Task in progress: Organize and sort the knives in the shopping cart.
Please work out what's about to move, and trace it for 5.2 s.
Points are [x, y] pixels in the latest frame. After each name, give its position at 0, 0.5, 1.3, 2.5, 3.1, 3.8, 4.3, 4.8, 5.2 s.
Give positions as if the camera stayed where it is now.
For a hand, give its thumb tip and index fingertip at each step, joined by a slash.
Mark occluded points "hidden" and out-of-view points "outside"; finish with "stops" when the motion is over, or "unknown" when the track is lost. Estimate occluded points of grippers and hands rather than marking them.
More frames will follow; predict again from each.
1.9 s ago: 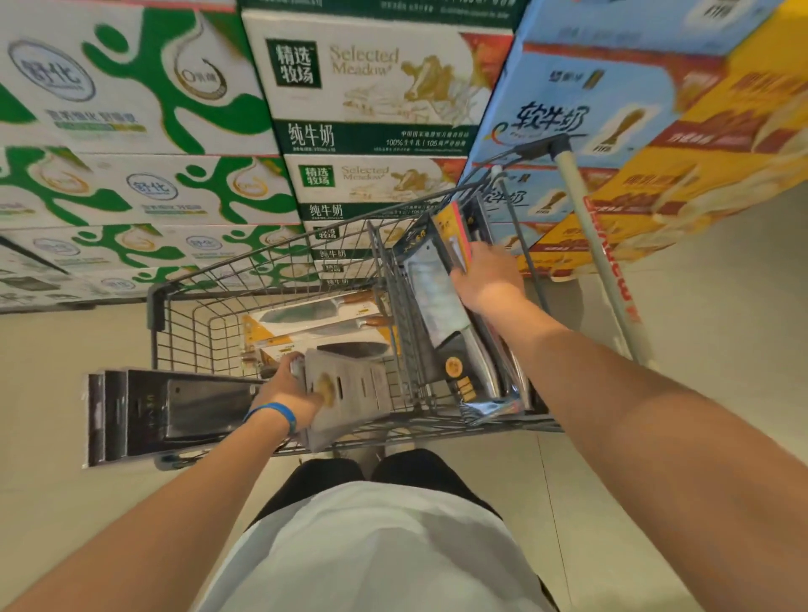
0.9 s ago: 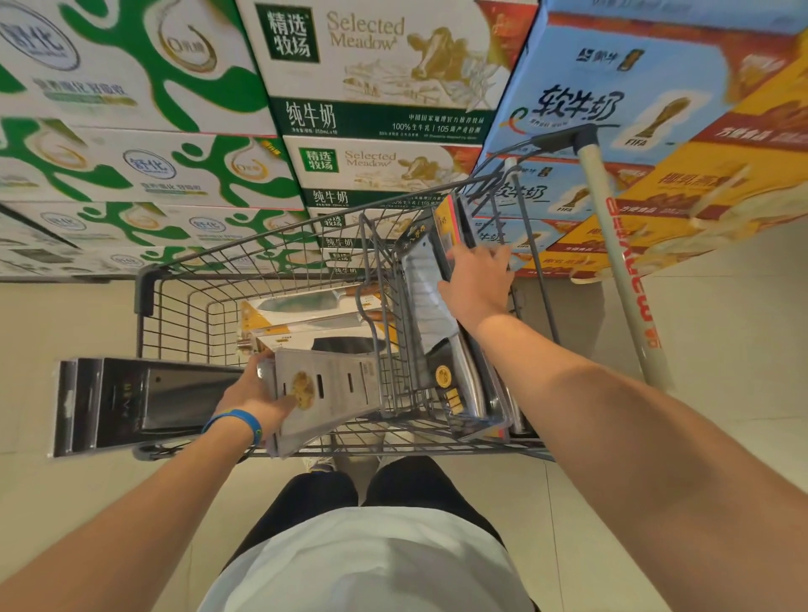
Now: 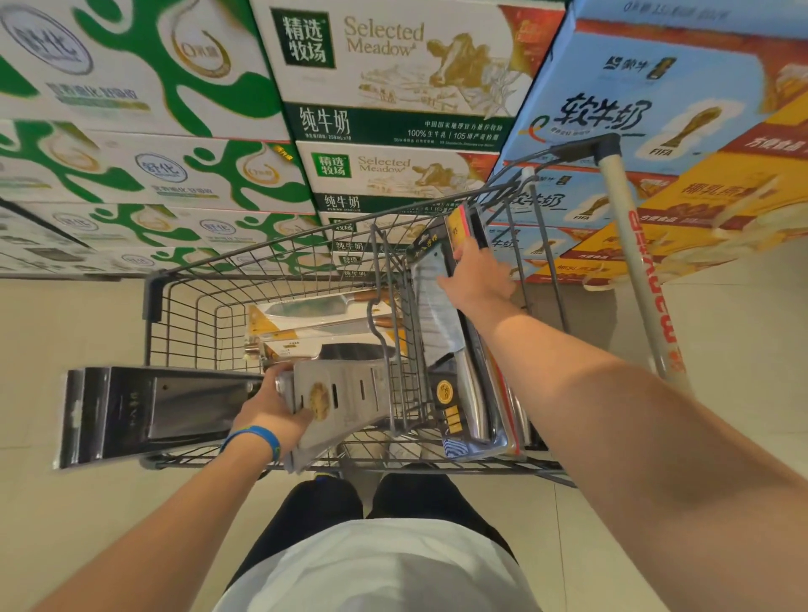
bundle of packaged cleavers with red and yellow packs: [461, 341] [468, 342] [469, 344] [469, 381] stops
stack of dark packaged cleavers with gold logo: [336, 401] [332, 402] [333, 401] [325, 415] [326, 414] [329, 404] [333, 403] [328, 405] [323, 406]
right hand: [444, 279]/[460, 260] [445, 282]/[475, 249] [450, 249]/[482, 236] [459, 266]/[473, 265] [460, 261]/[469, 275] [461, 245]/[471, 256] [456, 279]/[481, 250] [451, 261]/[473, 244] [463, 258]/[468, 248]

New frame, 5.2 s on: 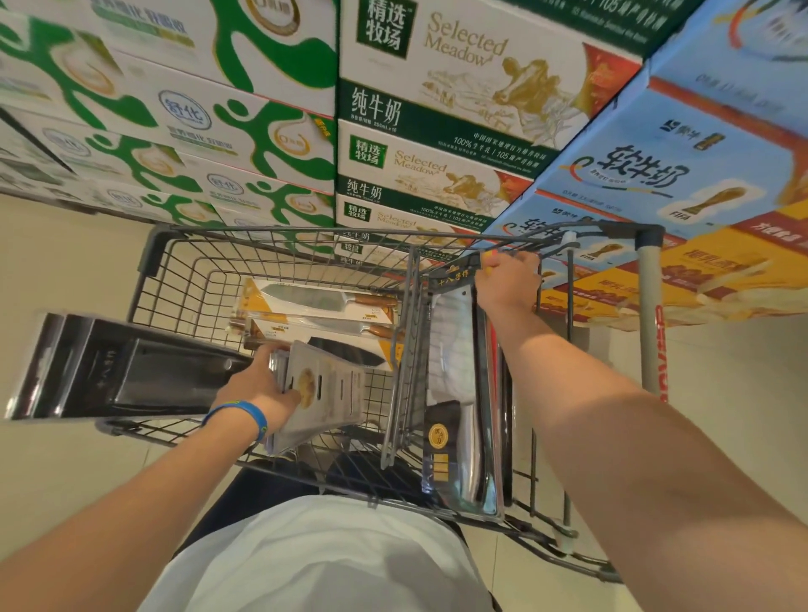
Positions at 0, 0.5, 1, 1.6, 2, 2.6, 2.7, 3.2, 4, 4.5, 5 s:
bundle of packaged cleavers with red and yellow packs: [465, 391] [468, 395] [461, 393] [504, 343] [618, 185] [248, 162] [173, 296] [264, 328] [332, 403] [338, 419] [358, 424]
stack of dark packaged cleavers with gold logo: [316, 394] [320, 395] [324, 397] [319, 403] [306, 396] [295, 397] [294, 407] [280, 386] [302, 383] [303, 384] [310, 382]
folding cart child seat with dark flap: hidden hidden hidden [423, 416] [423, 416] [423, 416] [423, 416] [423, 416] [423, 416] [423, 416] [442, 386]
left hand: [292, 391]/[279, 353] [294, 393]/[284, 350] [299, 390]/[289, 356] [293, 402]/[285, 358] [273, 391]/[266, 341] [265, 389]/[254, 344] [258, 386]/[246, 344] [247, 374]/[239, 333] [327, 394]/[288, 346] [328, 414]/[279, 354] [327, 410]/[290, 359]
right hand: [481, 274]/[486, 264] [465, 274]/[473, 271] [461, 270]/[467, 259] [579, 250]/[648, 192] outside [301, 46]/outside [251, 224]/[343, 78] [359, 299]/[460, 232] [297, 437]/[323, 438] [316, 458]/[307, 442] [469, 415]/[472, 395]

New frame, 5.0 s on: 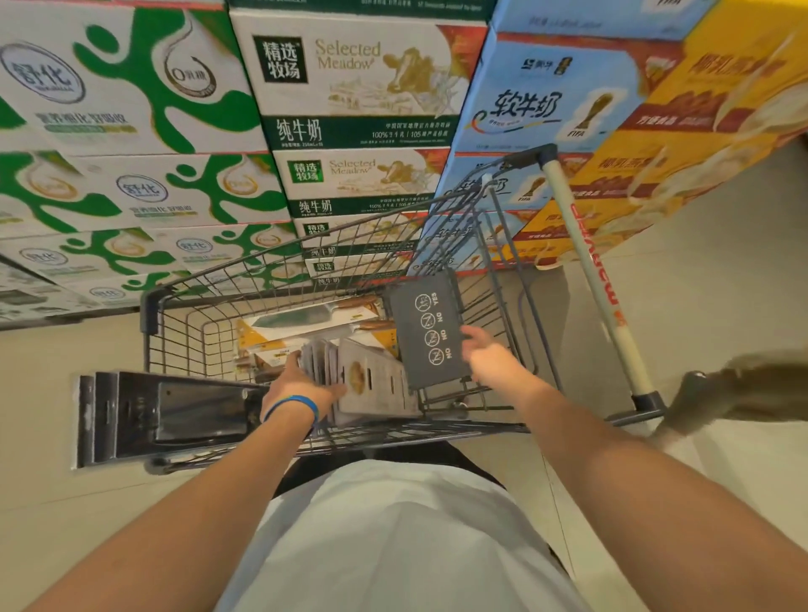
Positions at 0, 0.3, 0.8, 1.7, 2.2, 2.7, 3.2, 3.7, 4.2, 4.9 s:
bundle of packaged cleavers with red and yellow packs: [372, 382] [382, 379] [388, 363] [480, 384] [482, 389] [478, 377] stops
stack of dark packaged cleavers with gold logo: [323, 372] [330, 375] [360, 369] [408, 392] [404, 391] [379, 378] stops
slicing knife in white and yellow pack: hidden hidden hidden hidden hidden hidden [280, 374] [309, 360] [312, 366] [321, 346]
slicing knife in white and yellow pack: [288, 356] [288, 356] [288, 356] [288, 356] [288, 356] [288, 356] [312, 345] [302, 326] [316, 333] [317, 307]
folding cart child seat with dark flap: [431, 329] [439, 328] [445, 317] stops
left hand: [344, 387]/[300, 359] [353, 390]/[318, 361] [378, 358]/[347, 343] [444, 378]/[427, 357] [431, 365]/[421, 346] [316, 370]/[324, 374] [301, 351]/[309, 362] [299, 340]/[310, 351] [304, 355]/[312, 364] [291, 347]/[297, 356]
right hand: [463, 349]/[462, 335] [448, 355]/[444, 361] [376, 322]/[379, 323] [440, 342]/[455, 349] [427, 305]/[439, 325] [360, 341]/[371, 351] [348, 356]/[352, 342] [352, 330]/[360, 321] [364, 351]/[374, 343] [364, 305]/[375, 296]

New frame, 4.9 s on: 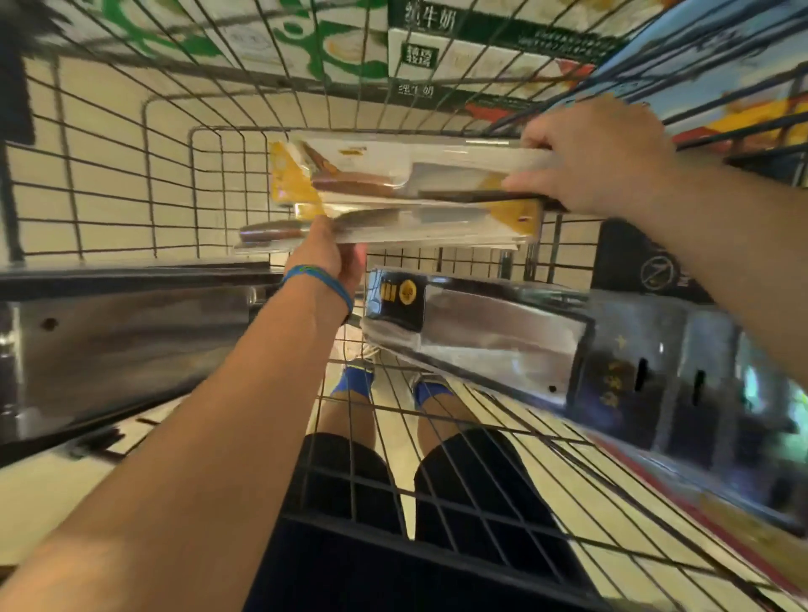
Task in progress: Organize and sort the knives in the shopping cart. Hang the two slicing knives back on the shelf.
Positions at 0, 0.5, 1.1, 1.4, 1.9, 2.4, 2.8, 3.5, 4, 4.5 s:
slicing knife in white and yellow pack: [391, 228] [393, 230] [354, 283] [219, 350] hidden hidden hidden hidden hidden hidden
slicing knife in white and yellow pack: [429, 177] [502, 203] [689, 107] [736, 332] hidden hidden hidden hidden hidden hidden
left hand: [338, 218]/[345, 235] [312, 224]/[326, 234] [265, 213]/[297, 206] [205, 249]/[241, 304] unknown
right hand: [506, 177]/[534, 160] [570, 245]/[584, 247] outside outside unknown

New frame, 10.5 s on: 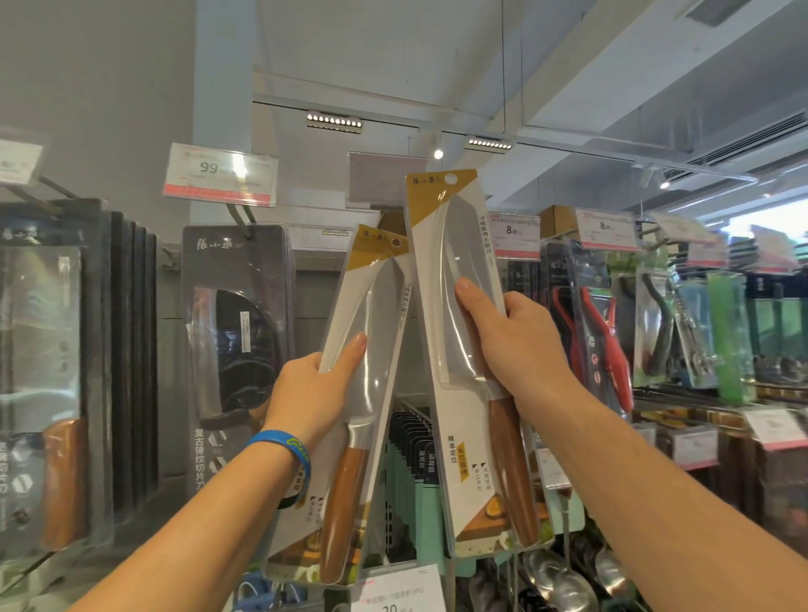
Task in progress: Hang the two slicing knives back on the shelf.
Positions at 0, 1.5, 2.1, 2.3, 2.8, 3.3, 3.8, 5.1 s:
slicing knife in white and yellow pack: [351, 404] [333, 416] [359, 412] [355, 400] [352, 403] [349, 375] [354, 381] [354, 381]
slicing knife in white and yellow pack: [473, 363] [449, 377] [474, 375] [475, 378] [454, 382] [435, 394] [416, 411] [407, 405]
price tag in clear holder: [385, 179] [385, 179] [385, 179] [385, 179] [385, 179] [385, 179] [398, 193] [396, 197]
left hand: [359, 333]/[338, 387] [346, 340]/[320, 392] [373, 338]/[364, 384] [366, 328]/[352, 384] [360, 325]/[350, 378] [361, 331]/[333, 330] [380, 195]/[381, 195] [383, 196]/[380, 205]
right hand: [463, 279]/[469, 314] [445, 280]/[455, 304] [464, 269]/[472, 297] [467, 272]/[473, 302] [443, 281]/[450, 314] [426, 299]/[433, 329] [414, 334]/[420, 361] [399, 314]/[407, 348]

